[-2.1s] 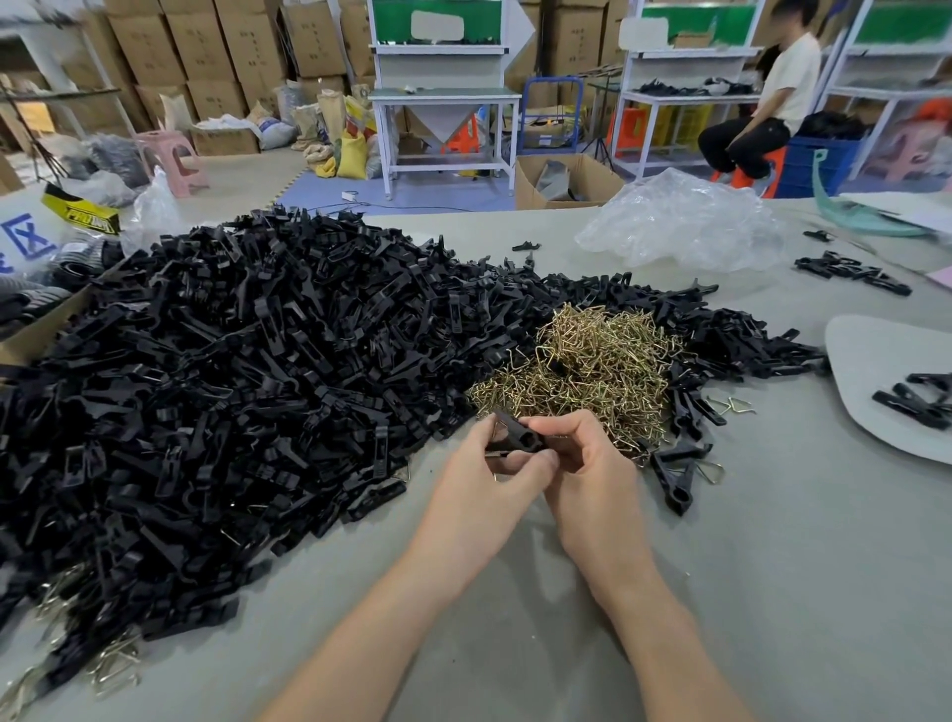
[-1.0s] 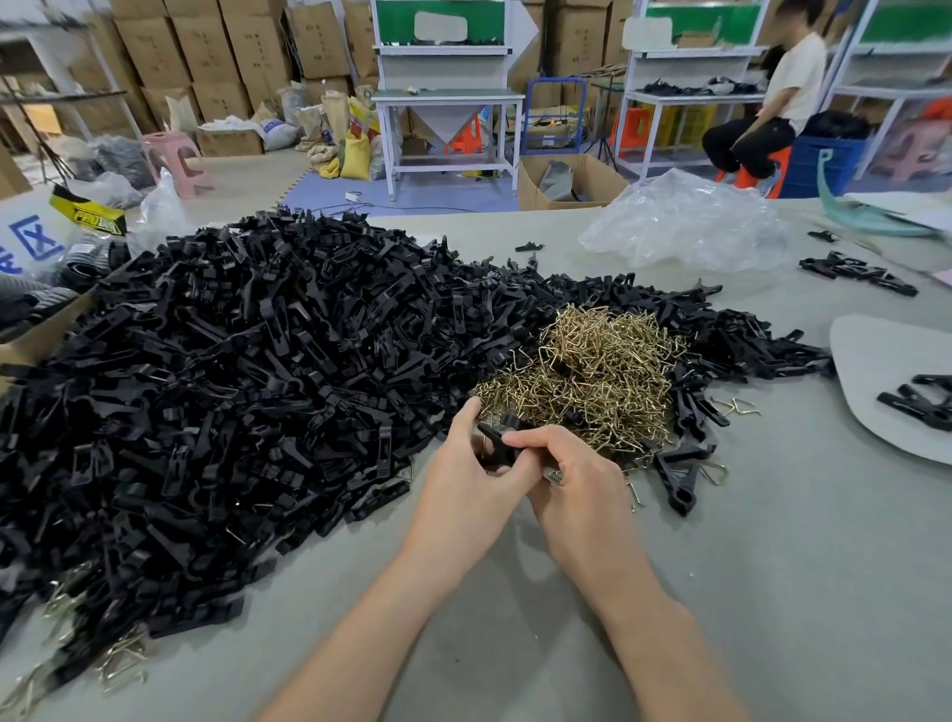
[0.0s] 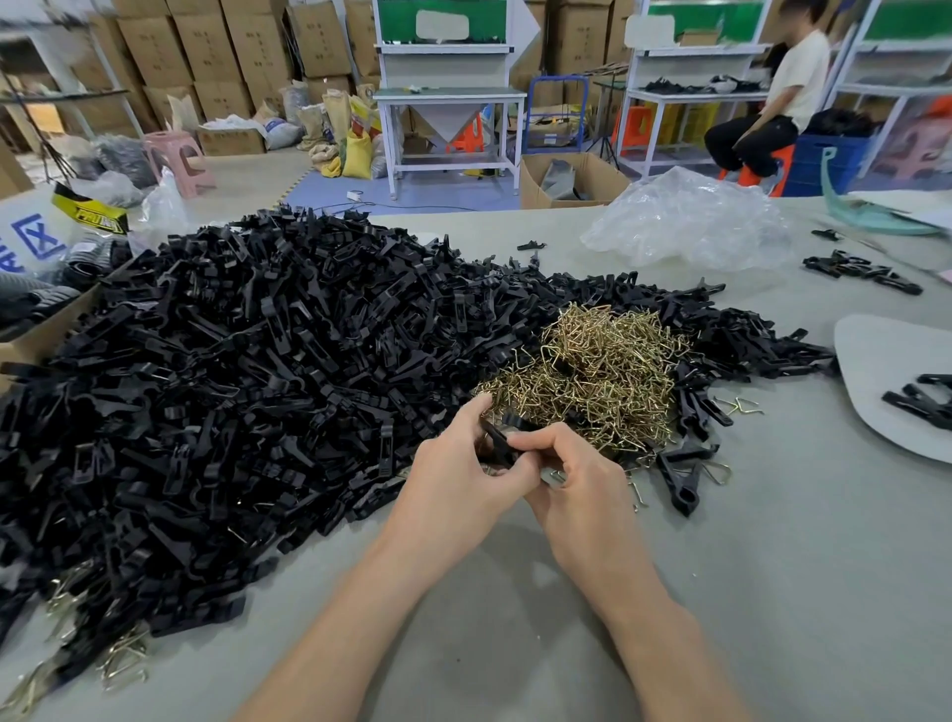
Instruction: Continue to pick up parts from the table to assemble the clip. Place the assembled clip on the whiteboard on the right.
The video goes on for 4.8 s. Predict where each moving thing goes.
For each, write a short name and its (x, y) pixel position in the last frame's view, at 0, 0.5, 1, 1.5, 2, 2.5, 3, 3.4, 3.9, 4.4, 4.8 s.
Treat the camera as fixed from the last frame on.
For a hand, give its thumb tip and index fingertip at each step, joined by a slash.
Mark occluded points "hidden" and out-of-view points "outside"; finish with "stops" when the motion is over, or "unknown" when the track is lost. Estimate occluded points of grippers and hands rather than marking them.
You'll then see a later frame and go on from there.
black plastic clip: (500, 444) (499, 445) (500, 448) (501, 442) (538, 418) (552, 427) outside outside outside hidden hidden
left hand: (538, 456)/(496, 383) (535, 448)/(495, 375) (531, 450)/(500, 380) (536, 450)/(502, 380) (535, 442)/(513, 379) (539, 449)/(533, 408) (869, 463)/(856, 418) outside (616, 449)/(619, 419) (463, 473)/(463, 438) (467, 430)/(456, 407)
right hand: (513, 473)/(509, 445) (515, 473)/(511, 440) (514, 474)/(520, 453) (515, 469)/(513, 436) (548, 428)/(541, 399) (551, 429)/(537, 412) (903, 442)/(879, 416) outside (676, 421)/(672, 386) (525, 451)/(498, 429) (528, 441)/(498, 429)

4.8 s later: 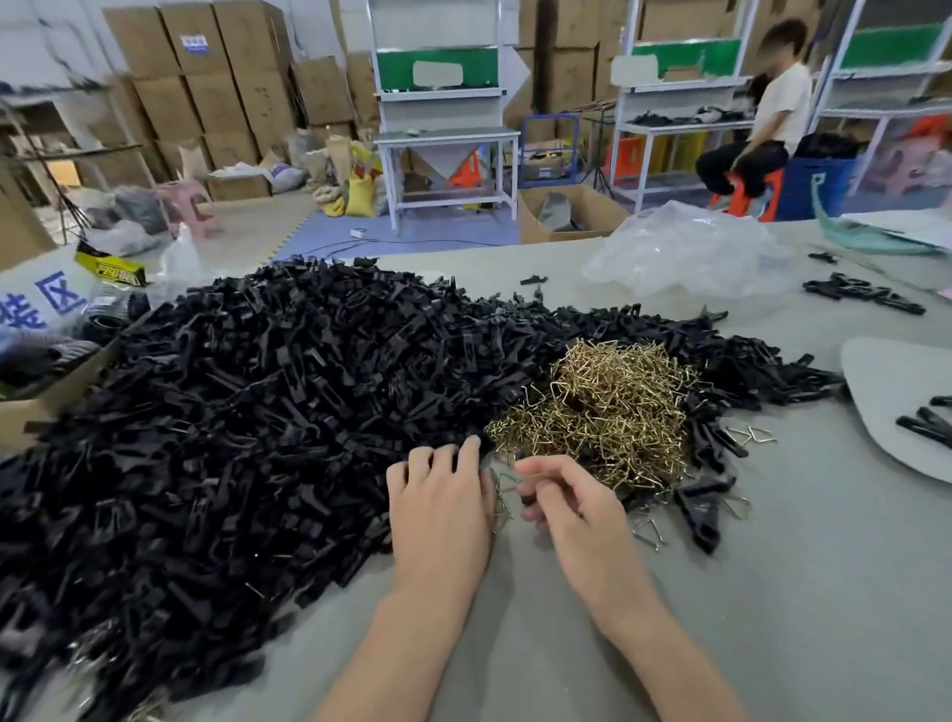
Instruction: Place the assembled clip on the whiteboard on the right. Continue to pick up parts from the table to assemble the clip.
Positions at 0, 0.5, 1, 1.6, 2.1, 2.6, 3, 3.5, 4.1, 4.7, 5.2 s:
black plastic clip: hidden (532, 498) (521, 465) (524, 467) (545, 477) (540, 470) (512, 479) (517, 467) (520, 473) (528, 484) (544, 472)
left hand: (480, 471)/(468, 447) (467, 487)/(475, 473) (512, 492)/(513, 475) (512, 475)/(509, 467) (503, 481)/(512, 466) (500, 472)/(512, 451) (501, 479)/(508, 440) (507, 482)/(515, 441) (513, 486)/(507, 475) (538, 519)/(532, 469) (549, 502)/(537, 436)
right hand: (541, 481)/(512, 471) (545, 482)/(519, 469) (525, 471)/(528, 431) (530, 469)/(522, 434) (564, 448)/(545, 430) (549, 470)/(537, 437) (523, 494)/(514, 468) (524, 490)/(527, 447) (524, 487)/(526, 453) (529, 491)/(531, 458) (559, 472)/(555, 451)

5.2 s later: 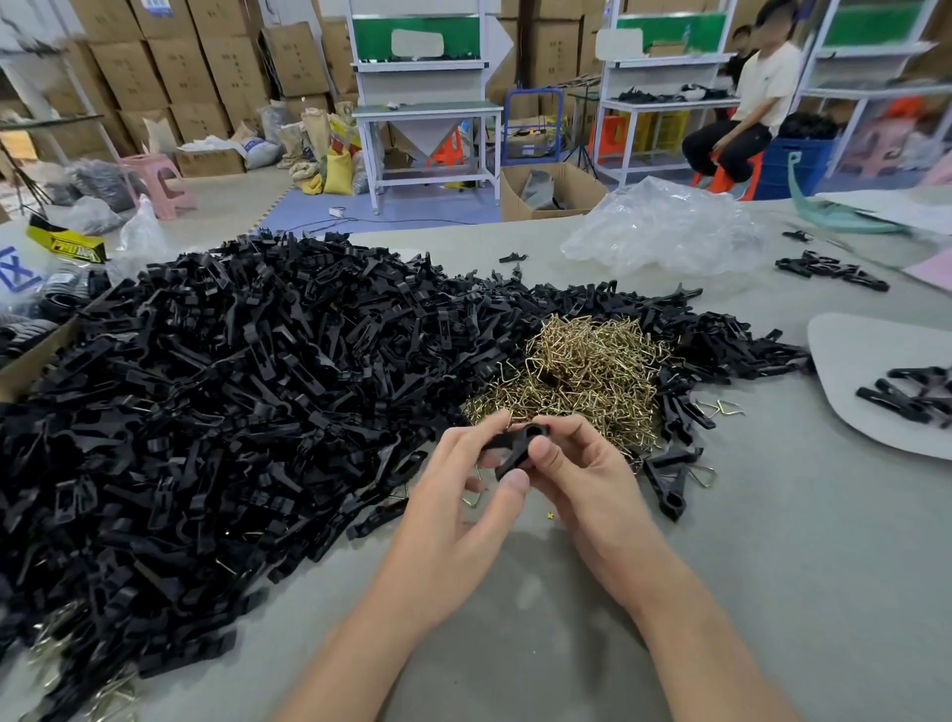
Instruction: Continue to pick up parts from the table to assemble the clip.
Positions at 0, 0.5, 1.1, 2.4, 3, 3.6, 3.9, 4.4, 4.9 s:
black plastic clip: (516, 445) (581, 414) (564, 418) (546, 425) (544, 429) (507, 448) (503, 448) (497, 457) (477, 467)
left hand: (521, 474)/(509, 410) (516, 401)/(507, 389) (473, 401)/(480, 419) (463, 397)/(481, 393) (461, 388)/(478, 387) (481, 453)/(493, 452) (475, 453)/(478, 441) (478, 455)/(491, 450) (516, 482)/(493, 448)
right hand: (531, 444)/(528, 425) (603, 411)/(598, 401) (587, 414)/(580, 405) (571, 416)/(565, 411) (568, 420)/(561, 412) (516, 444)/(525, 429) (509, 450)/(519, 433) (497, 469)/(509, 451) (488, 488)/(486, 473)

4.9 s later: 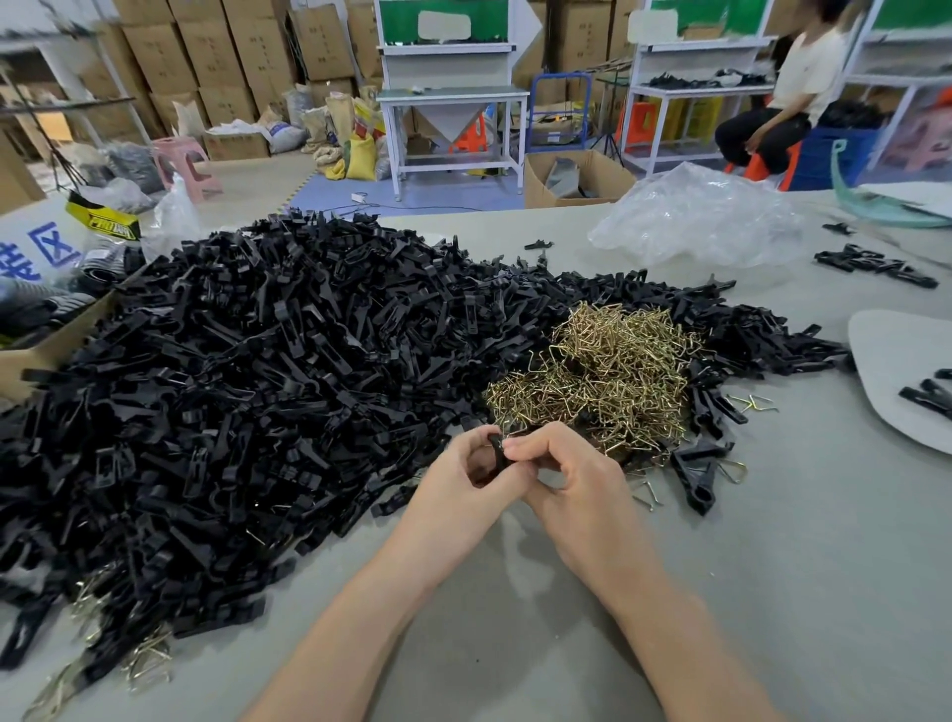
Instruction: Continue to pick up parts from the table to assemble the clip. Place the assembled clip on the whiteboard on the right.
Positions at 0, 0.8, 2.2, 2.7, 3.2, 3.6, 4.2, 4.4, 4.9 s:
black plastic clip: (500, 451) (493, 446) (540, 432) (550, 435) (921, 398) hidden hidden hidden hidden
left hand: (540, 467)/(517, 433) (531, 461)/(494, 410) (551, 469)/(526, 428) (568, 459)/(547, 447) outside/(915, 386) (935, 377)/(911, 348) (455, 472)/(449, 439) (440, 438)/(436, 408) (439, 428)/(439, 418)
right hand: (510, 473)/(509, 457) (503, 468)/(505, 452) (561, 420)/(552, 402) (567, 421)/(556, 406) outside (934, 422)/outside (504, 441)/(485, 399) (513, 435)/(494, 404) (485, 445)/(489, 425)

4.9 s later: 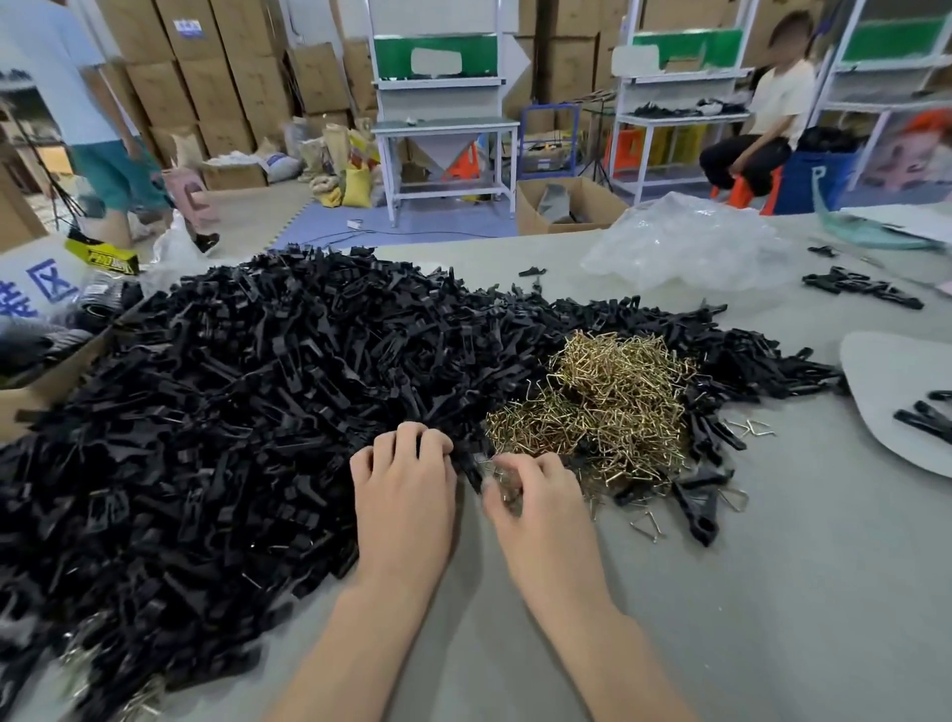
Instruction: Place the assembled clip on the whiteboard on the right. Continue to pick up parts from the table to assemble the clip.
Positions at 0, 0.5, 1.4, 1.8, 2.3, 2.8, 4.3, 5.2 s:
black plastic clip: hidden (506, 461) (526, 452) (524, 450) (500, 448) (503, 449) (517, 461) (570, 433)
left hand: (438, 461)/(438, 450) (440, 447)/(431, 412) (455, 441)/(471, 421) (485, 458)/(494, 440) (492, 461)/(500, 445) (489, 458)/(500, 441) (527, 484)/(515, 430) (490, 498)/(483, 485)
right hand: (485, 477)/(488, 457) (501, 472)/(501, 457) (533, 439)/(511, 424) (535, 441)/(511, 430) (512, 462)/(495, 437) (504, 467)/(498, 438) (529, 456)/(521, 429) (596, 428)/(586, 422)

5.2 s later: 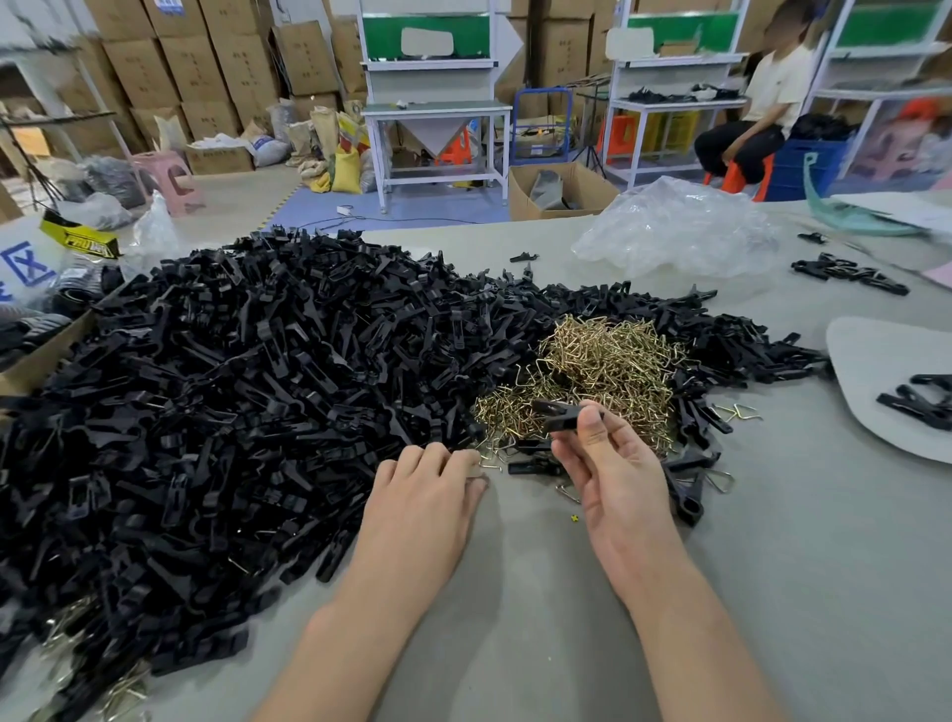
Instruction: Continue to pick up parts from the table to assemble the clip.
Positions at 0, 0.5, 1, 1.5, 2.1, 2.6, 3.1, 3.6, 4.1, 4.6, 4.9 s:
black plastic clip: (559, 417) (551, 420) (547, 419) (518, 435) (498, 456) (474, 443) (472, 451) (465, 459) (466, 457) (478, 450) (507, 443)
brass wire spring: (476, 476) (476, 476) (474, 482) (503, 460) (485, 463) hidden hidden hidden hidden hidden hidden
left hand: (479, 482)/(472, 469) (442, 484)/(464, 460) (484, 478)/(480, 465) (492, 452)/(508, 453) (475, 456)/(466, 431) (515, 465)/(478, 414) (512, 480)/(489, 417) (506, 481)/(492, 424) (505, 485)/(491, 421) (502, 470)/(483, 419) (526, 483)/(504, 434)
right hand: (585, 411)/(576, 405) (577, 412)/(565, 405) (566, 419)/(562, 403) (536, 431)/(525, 411) (502, 456)/(503, 430) (481, 474)/(479, 450) (476, 491)/(475, 461) (471, 492)/(467, 464) (471, 491)/(471, 465) (485, 470)/(479, 446) (526, 432)/(510, 408)

